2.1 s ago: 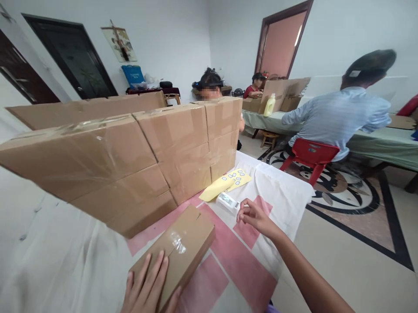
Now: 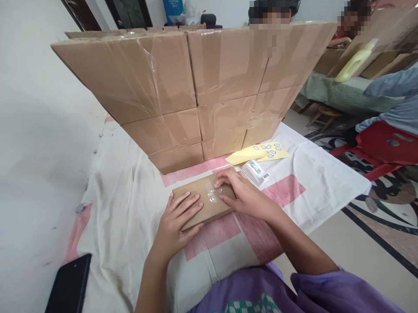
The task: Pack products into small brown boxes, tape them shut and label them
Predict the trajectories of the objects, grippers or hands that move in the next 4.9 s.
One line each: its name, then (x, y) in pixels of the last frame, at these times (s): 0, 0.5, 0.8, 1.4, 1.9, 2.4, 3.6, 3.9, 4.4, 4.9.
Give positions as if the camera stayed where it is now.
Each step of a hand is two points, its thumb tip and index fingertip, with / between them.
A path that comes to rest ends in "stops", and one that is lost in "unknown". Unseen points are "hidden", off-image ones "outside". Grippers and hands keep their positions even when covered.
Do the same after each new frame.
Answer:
strip of clear tape: (215, 190) (220, 187) (221, 193) (224, 190) (218, 191) (211, 192) (207, 191) (211, 189) (213, 187) (215, 190)
left hand: (198, 221)/(203, 204) (198, 221)/(202, 205) (198, 220)/(202, 205) (198, 221)/(201, 206) (198, 220)/(202, 205) (199, 220)/(203, 205) (199, 222)/(203, 208) (199, 222)/(203, 207) (199, 222)/(203, 208) (213, 215)/(212, 197)
right hand: (222, 195)/(215, 179) (225, 191)/(223, 172) (224, 192)/(218, 175) (227, 192)/(219, 177) (224, 196)/(210, 180) (223, 197)/(201, 192) (220, 200)/(200, 190) (221, 200)/(206, 179) (222, 200)/(208, 177) (225, 189)/(218, 172)

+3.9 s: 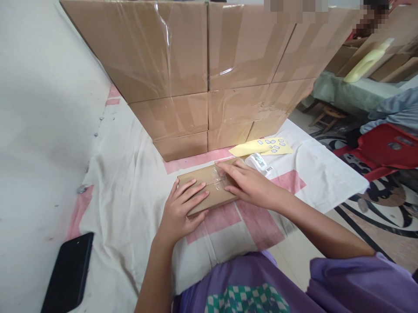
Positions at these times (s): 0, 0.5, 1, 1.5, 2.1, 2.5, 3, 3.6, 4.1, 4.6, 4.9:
small brown cardboard box: (208, 186) (208, 188) (213, 184) (213, 184) (213, 186) (213, 185) (213, 186) (213, 186) (213, 186) (214, 185) (217, 186)
strip of clear tape: (218, 176) (221, 173) (225, 176) (225, 179) (220, 179) (231, 179) (229, 184) (231, 187) (234, 187) (227, 181) (223, 179)
left hand: (204, 207)/(208, 193) (203, 207)/(208, 193) (219, 200)/(219, 183) (223, 198)/(214, 180) (224, 198)/(216, 180) (225, 200)/(217, 183) (223, 203)/(220, 187) (225, 204)/(222, 188) (222, 203)/(227, 186) stops
right hand: (227, 187)/(214, 165) (228, 187)/(217, 162) (233, 175)/(227, 158) (228, 180)/(223, 156) (230, 192)/(224, 155) (239, 184)/(233, 153) (238, 178)/(232, 152) (234, 179)/(227, 156) (234, 183)/(226, 157) (224, 178)/(217, 150) (226, 166)/(222, 138)

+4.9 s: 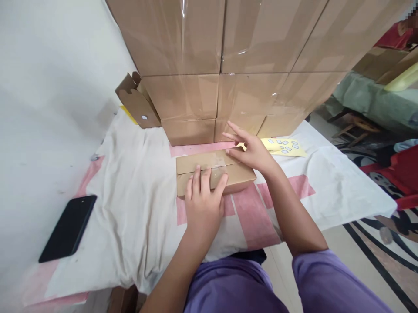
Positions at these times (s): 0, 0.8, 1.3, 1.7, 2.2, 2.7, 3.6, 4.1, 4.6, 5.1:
small brown cardboard box: (214, 172) (215, 173) (213, 177) (214, 173) (214, 167) (196, 167) (194, 162) stops
strip of clear tape: (219, 161) (218, 160) (215, 160) (196, 151) stops
small blue-edged label sticker: hidden hidden hidden hidden (284, 146) (263, 134) (223, 169) (221, 170) (222, 171) (221, 175)
left hand: (219, 192)/(226, 176) (218, 190)/(225, 175) (230, 184)/(232, 164) (230, 185)/(232, 168) (226, 183)/(232, 164) (196, 182)/(205, 169) (193, 178)/(198, 166) (194, 177)/(198, 166) (194, 179)/(197, 168) (195, 181)/(196, 170)
right hand: (227, 153)/(227, 122) (222, 146)/(225, 155) (221, 157)/(220, 156) (267, 129)/(263, 131) (288, 144)/(286, 145) (266, 133)/(265, 133) (223, 170)/(224, 171) (222, 166)/(221, 159) (221, 171)/(218, 160) (221, 173)/(223, 165)

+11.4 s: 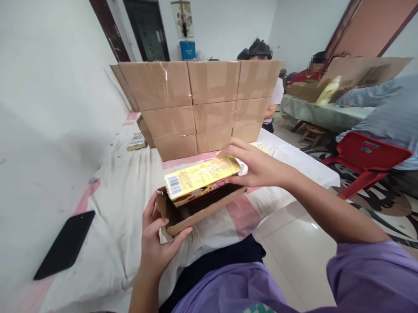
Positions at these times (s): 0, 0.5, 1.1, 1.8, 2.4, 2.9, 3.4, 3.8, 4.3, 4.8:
small brown cardboard box: (199, 205) (208, 206) (198, 191) (197, 185) (201, 182) (200, 184) (200, 183) (200, 185) (202, 184) (199, 179)
yellow snack box: (202, 178) (220, 208) (195, 185) (195, 183) (198, 174) (198, 174) (198, 174) hidden hidden hidden
left hand: (186, 225)/(171, 223) (194, 239)/(181, 240) (184, 226)/(191, 222) (179, 208)/(182, 204) (175, 204)/(179, 199) (174, 186)/(165, 169) (172, 186)/(164, 163) (181, 185)/(186, 178) (201, 190)/(197, 175) (205, 189)/(196, 172)
right hand: (228, 177)/(221, 163) (251, 199)/(236, 189) (220, 177)/(216, 173) (209, 175)/(203, 173) (225, 144)/(221, 153) (226, 165)/(225, 149) (226, 167)/(223, 149) (230, 167)/(220, 166) (221, 171)/(218, 168) (247, 154)/(241, 149)

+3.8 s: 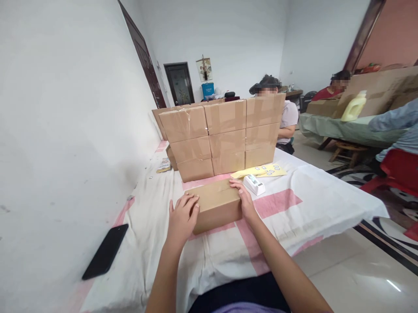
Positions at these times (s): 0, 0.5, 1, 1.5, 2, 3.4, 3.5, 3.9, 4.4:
left hand: (196, 204)/(201, 197) (215, 210)/(211, 195) (218, 209)/(210, 192) (220, 208)/(210, 192) (221, 208)/(211, 191) stops
right hand: (240, 189)/(231, 187) (233, 192)/(230, 189) (259, 175)/(253, 171) (256, 182)/(252, 176) (255, 188)/(253, 175) (261, 178)/(262, 184) stops

